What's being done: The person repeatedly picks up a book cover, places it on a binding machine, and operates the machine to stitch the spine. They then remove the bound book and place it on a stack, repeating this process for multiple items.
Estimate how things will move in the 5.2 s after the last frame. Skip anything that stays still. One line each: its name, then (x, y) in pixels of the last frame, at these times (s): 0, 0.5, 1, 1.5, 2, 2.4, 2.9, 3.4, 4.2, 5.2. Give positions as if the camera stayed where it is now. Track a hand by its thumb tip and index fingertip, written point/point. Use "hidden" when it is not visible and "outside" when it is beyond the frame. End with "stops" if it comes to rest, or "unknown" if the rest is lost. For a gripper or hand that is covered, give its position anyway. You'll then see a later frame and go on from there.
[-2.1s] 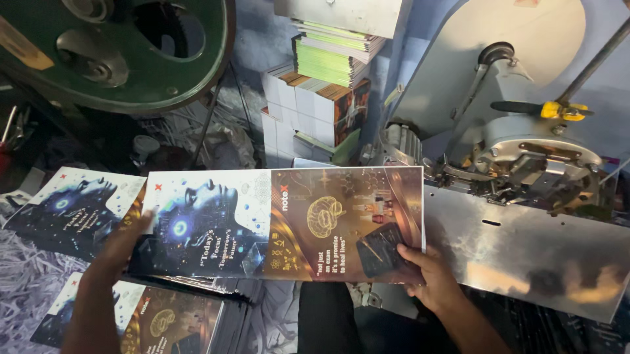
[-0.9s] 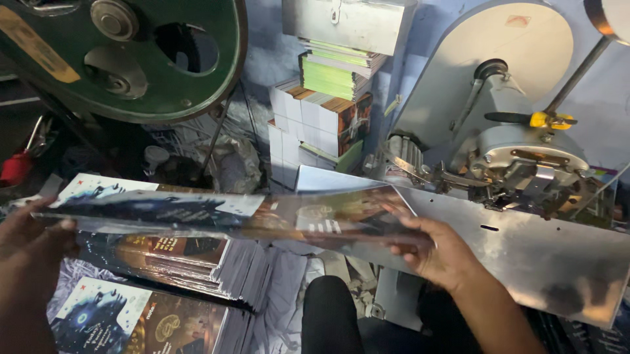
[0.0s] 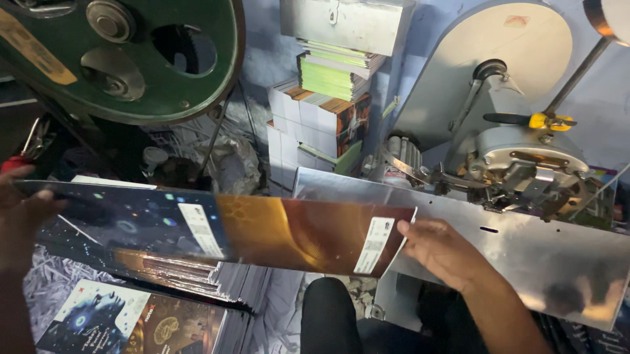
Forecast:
long notebook with blue and brown cover: (222, 226) (208, 189) (259, 193) (271, 203) (301, 209) (335, 216) (368, 224) (376, 225) (375, 225) (412, 232)
left hand: (50, 194)/(29, 178) (52, 147)/(32, 119) (148, 142)/(146, 123) (174, 156)/(169, 137) (212, 162)/(209, 147) (244, 166)/(246, 150) (273, 171)/(276, 155) (279, 172)/(280, 155) (273, 162)/(278, 155) (308, 169)/(306, 162)
right hand: (405, 224)/(389, 230) (373, 212)/(362, 205) (390, 189)/(378, 192) (392, 189)/(398, 216) (427, 201)/(427, 215) (466, 206)/(461, 221) (504, 217)/(508, 241) (507, 229)/(515, 209) (505, 232)/(518, 210) (548, 241)/(562, 216)

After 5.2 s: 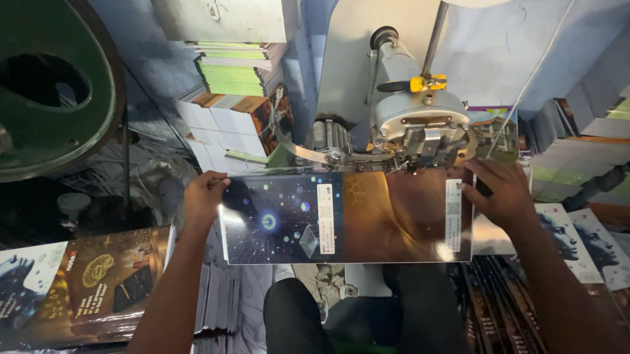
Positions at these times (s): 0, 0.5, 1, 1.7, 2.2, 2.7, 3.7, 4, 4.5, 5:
long notebook with blue and brown cover: (344, 216) (347, 218) (369, 216) (390, 214) (395, 215) (425, 216) (439, 215) (457, 215) (468, 214) (471, 214)
left hand: (227, 181)/(224, 174) (229, 182)/(226, 175) (251, 180)/(246, 174) (272, 179)/(267, 171) (274, 187)/(268, 182) (301, 192)/(301, 182) (313, 196)/(315, 184) (331, 202)/(331, 183) (341, 203)/(344, 182) (345, 202)/(348, 182)
right hand: (463, 190)/(470, 164) (466, 189)/(472, 162) (420, 189)/(429, 164) (442, 186)/(455, 168) (429, 186)/(441, 163) (432, 188)/(441, 168) (420, 189)/(426, 170) (431, 187)/(441, 163) (444, 188)/(452, 168) (446, 188)/(457, 167)

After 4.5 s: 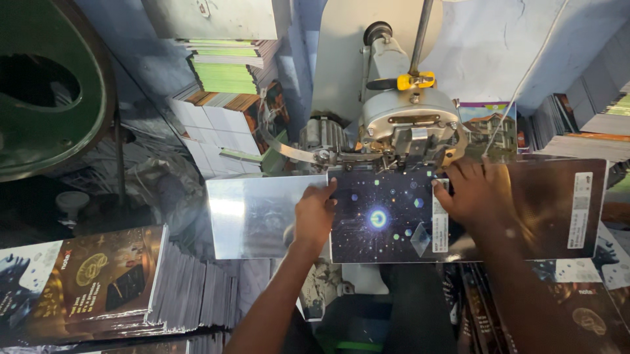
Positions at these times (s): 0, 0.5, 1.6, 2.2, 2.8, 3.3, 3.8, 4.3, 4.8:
long notebook with blue and brown cover: (459, 212) (462, 213) (496, 212) (510, 207) (509, 208) (516, 209) (545, 220) (596, 245) outside
left hand: (332, 201)/(334, 180) (336, 201)/(338, 180) (371, 206)/(374, 179) (376, 206)/(380, 179) (377, 207)/(378, 181) (376, 207)/(379, 180) (375, 212)/(377, 185) stops
right hand: (435, 186)/(444, 166) (437, 186)/(449, 164) (426, 188)/(436, 169) (433, 184)/(445, 165) (475, 200)/(464, 156) (508, 193)/(485, 159) (545, 202)/(543, 185) (613, 242)/(616, 208) outside

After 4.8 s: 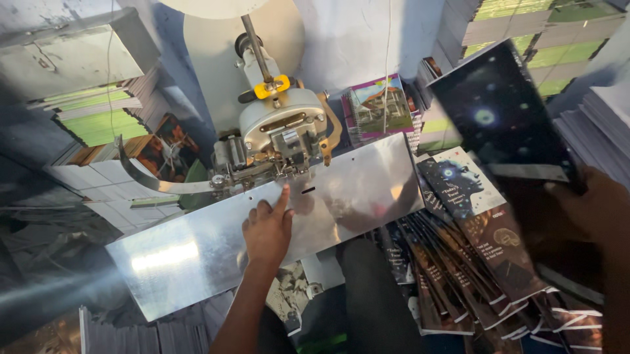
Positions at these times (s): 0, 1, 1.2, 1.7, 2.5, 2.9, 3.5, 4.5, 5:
long notebook with blue and brown cover: (537, 187) (517, 200) (517, 200) (517, 200) (517, 200) hidden hidden hidden hidden
long notebook with blue and brown cover: (39, 340) (39, 340) (39, 340) (39, 340) (39, 340) (39, 340) outside outside outside
left hand: (292, 214)/(287, 187) (292, 213)/(285, 185) (291, 214)/(285, 186) (287, 222)/(280, 193) (181, 275)/(165, 250) (92, 345)/(63, 332) outside outside outside
right hand: (551, 189)/(572, 182) (452, 194)/(463, 165) (431, 185)/(443, 153) (358, 197)/(359, 162) (234, 221)/(222, 193) (209, 226)/(200, 197) (206, 231)/(197, 201) outside outside/(104, 346)

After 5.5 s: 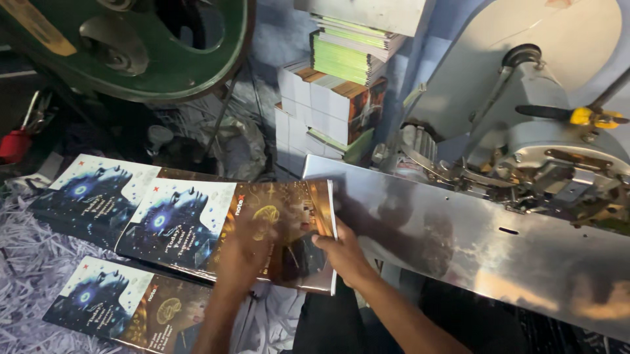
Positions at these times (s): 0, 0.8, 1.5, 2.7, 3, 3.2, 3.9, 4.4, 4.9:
long notebook with blue and brown cover: (222, 228) (234, 222) (238, 221) (294, 227) (302, 230) (301, 222) (278, 204) (257, 234) (260, 222)
left hand: (271, 237)/(266, 225) (279, 195)/(279, 180) (275, 192)/(270, 181) (236, 178)/(210, 176) (209, 167)/(194, 173) (187, 188)/(177, 195) (101, 218)/(93, 191) (106, 190)/(104, 177) (103, 178)/(97, 158)
right hand: (314, 239)/(312, 217) (328, 235)/(325, 208) (334, 250)/(335, 234) (431, 268)/(419, 266) (442, 272)/(429, 269) (443, 268)/(430, 265) (426, 242)/(420, 239) (444, 227)/(400, 245) (429, 240)/(419, 238)

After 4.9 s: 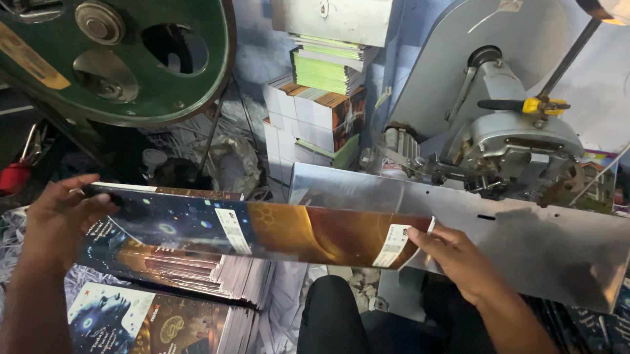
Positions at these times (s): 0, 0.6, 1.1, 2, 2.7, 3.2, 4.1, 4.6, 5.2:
long notebook with blue and brown cover: (252, 228) (207, 197) (243, 180) (305, 203) (350, 209) (363, 211) (375, 215) (380, 217) (419, 226)
left hand: (102, 199)/(95, 181) (42, 151)/(32, 139) (118, 118)/(112, 105) (216, 150)/(217, 145) (261, 155)/(261, 147) (273, 157)/(273, 148) (281, 161)/(281, 152) (284, 165)/(278, 154) (322, 169)/(315, 159)
right hand: (415, 235)/(408, 235) (378, 232)/(369, 229) (380, 202)/(373, 198) (424, 210)/(425, 219) (480, 219)/(477, 221) (494, 222)/(505, 231) (505, 220)/(516, 194) (510, 223)/(523, 198) (556, 232)/(570, 202)

